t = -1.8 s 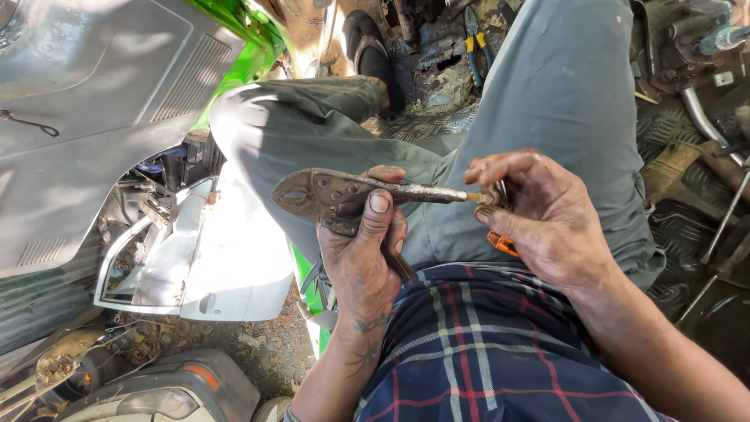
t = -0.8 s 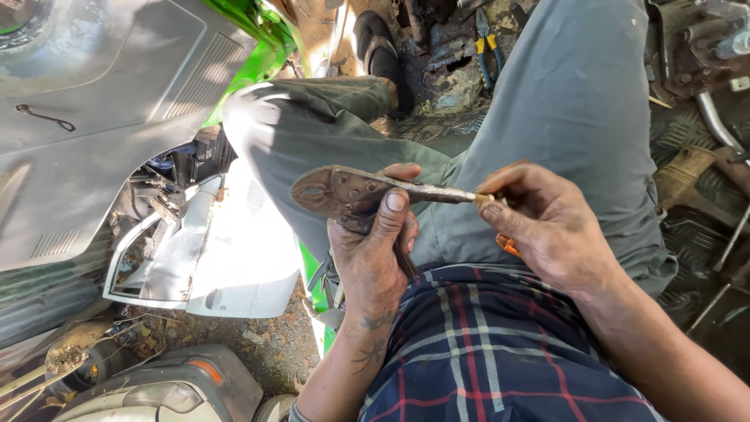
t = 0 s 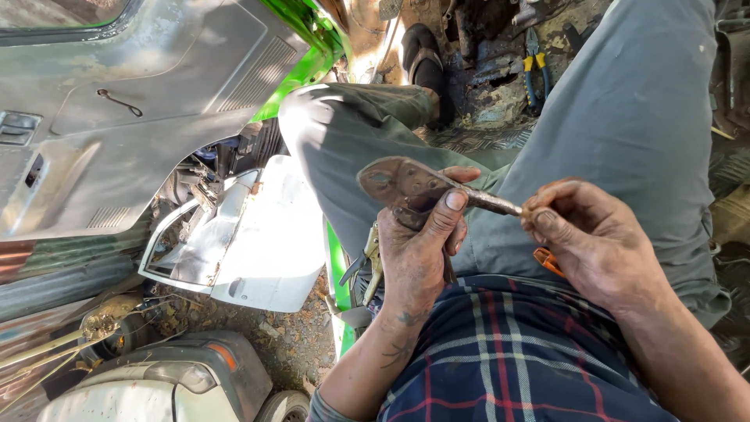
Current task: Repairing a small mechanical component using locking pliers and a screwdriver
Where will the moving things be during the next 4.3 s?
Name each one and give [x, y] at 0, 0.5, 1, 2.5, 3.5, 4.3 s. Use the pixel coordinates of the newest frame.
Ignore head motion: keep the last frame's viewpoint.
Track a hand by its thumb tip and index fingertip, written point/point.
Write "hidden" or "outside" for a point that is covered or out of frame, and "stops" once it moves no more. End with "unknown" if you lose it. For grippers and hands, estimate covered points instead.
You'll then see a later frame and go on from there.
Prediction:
small brass hex bolt: [526, 215] [531, 222] [535, 219] [535, 210] [540, 217] [542, 213]
long knurled adjusting screw: hidden hidden [554, 222] [557, 217] [549, 237] hidden
left hand: [459, 198]/[463, 192] [454, 196]/[461, 191] [450, 195]/[457, 187] [448, 186]/[458, 168] [453, 195]/[458, 181] [469, 202]/[464, 201]
right hand: [544, 221]/[536, 210] [553, 214]/[538, 208] [534, 240]/[535, 206] [539, 233]/[544, 204] [554, 215]/[527, 222] [554, 205]/[529, 229]

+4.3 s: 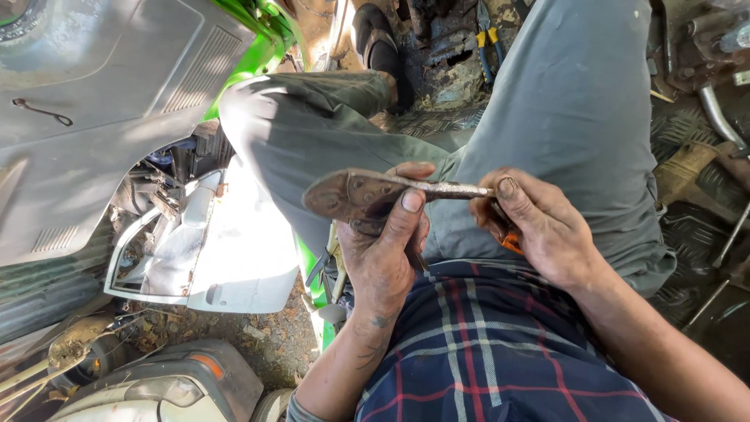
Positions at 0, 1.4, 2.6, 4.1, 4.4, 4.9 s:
rusty locking pliers: [377, 197] [364, 197] [378, 202] [338, 220] [389, 218] [272, 245]
small brass hex bolt: [495, 193] [496, 191] [490, 202] hidden [548, 193] [486, 219]
left hand: [415, 191]/[411, 190] [398, 190]/[388, 190] [416, 198]/[408, 193] [366, 236]/[376, 225] [397, 215]/[416, 212] [261, 219]/[287, 238]
right hand: [504, 184]/[484, 210] [486, 207]/[488, 167] [493, 188]/[482, 207] [497, 255]/[498, 250] [545, 211]/[539, 176] [495, 223]/[475, 216]

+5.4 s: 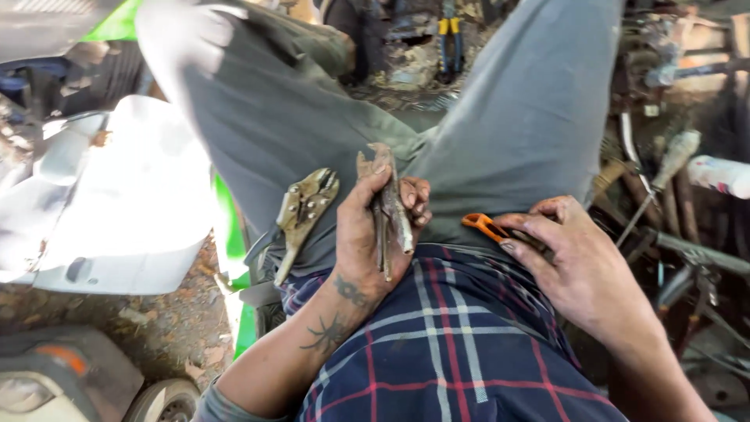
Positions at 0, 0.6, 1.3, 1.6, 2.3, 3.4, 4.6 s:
rusty locking pliers: [387, 197] [391, 194] [387, 185] [415, 189] [408, 164] [389, 181] [421, 167]
small brass hex bolt: [507, 210] [526, 227] stops
long knurled adjusting screw: [527, 239] [549, 243] [575, 248] [587, 233] [509, 230] [508, 221] [551, 191]
left hand: [380, 172]/[401, 198] [387, 171]/[407, 197] [381, 163]/[414, 187] [444, 206]/[448, 200] [437, 193]/[435, 166] [447, 209]/[428, 173] [423, 189]/[449, 202]
right hand: [514, 246]/[501, 226] [558, 274]/[556, 222] [591, 263]/[602, 247] [606, 240]/[611, 218] [532, 240]/[541, 219] [510, 222]/[509, 196] [546, 198]/[565, 189]

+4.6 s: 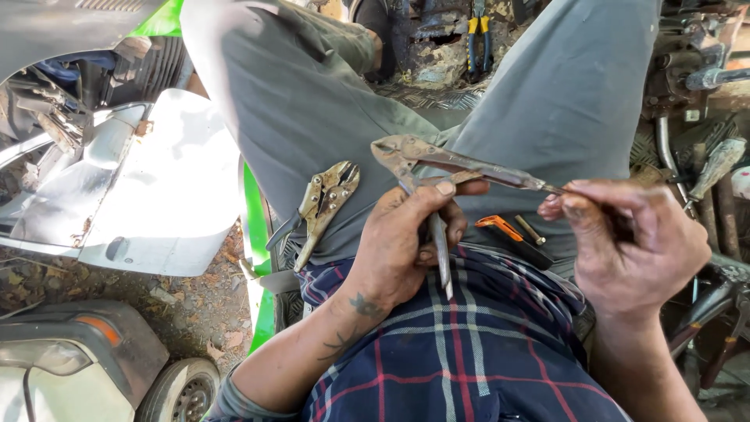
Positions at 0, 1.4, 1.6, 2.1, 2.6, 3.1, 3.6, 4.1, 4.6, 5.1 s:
rusty locking pliers: [438, 164] [481, 155] [488, 176] [491, 154] [524, 167] [553, 164] [502, 223] [505, 203] [501, 197] [509, 194]
long knurled adjusting screw: [571, 193] [653, 180] [654, 219] [692, 201] [745, 182] outside [668, 171] [620, 148] [636, 153] [623, 161]
left hand: [440, 186]/[465, 201] [417, 208]/[417, 169] [495, 212]/[485, 154] [479, 209]/[477, 209] [415, 243]/[411, 240] [357, 160]/[334, 105] [485, 222]/[486, 198] [496, 220]/[492, 205] [480, 220]/[480, 204] [504, 232]/[511, 209]
right hand: [566, 200]/[586, 191] [612, 176]/[636, 171] [603, 199]/[623, 200] [636, 199]/[654, 189] [710, 195]/[720, 172] outside/[743, 184] [627, 188]/[641, 163] [592, 165]/[599, 146] [600, 172]/[614, 149] [592, 174]/[606, 157]

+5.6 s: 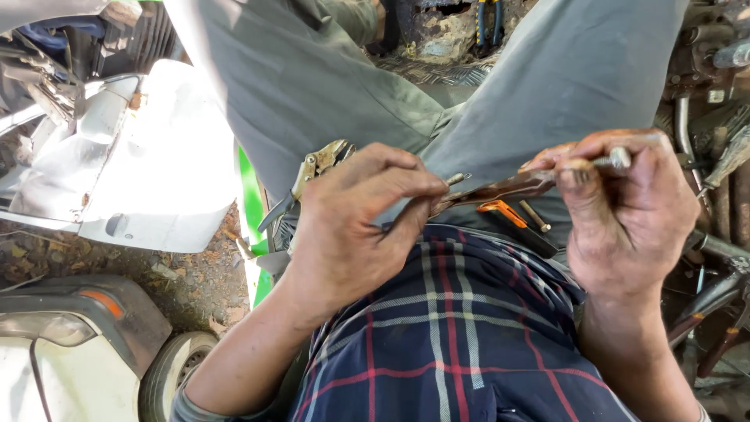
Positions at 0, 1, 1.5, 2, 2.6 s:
rusty locking pliers: [480, 195] [669, 212] [684, 230] [707, 206] [637, 204]
long knurled adjusting screw: [606, 161] outside outside outside outside
small metal spring: [456, 179] [553, 212] [617, 233] [612, 220] [598, 209]
left hand: [432, 214]/[439, 200] [500, 221]/[517, 198] [565, 222]/[617, 218] [608, 239]/[617, 218] [584, 236]/[588, 204]
right hand: [567, 174]/[581, 157] outside outside outside outside/[722, 112]

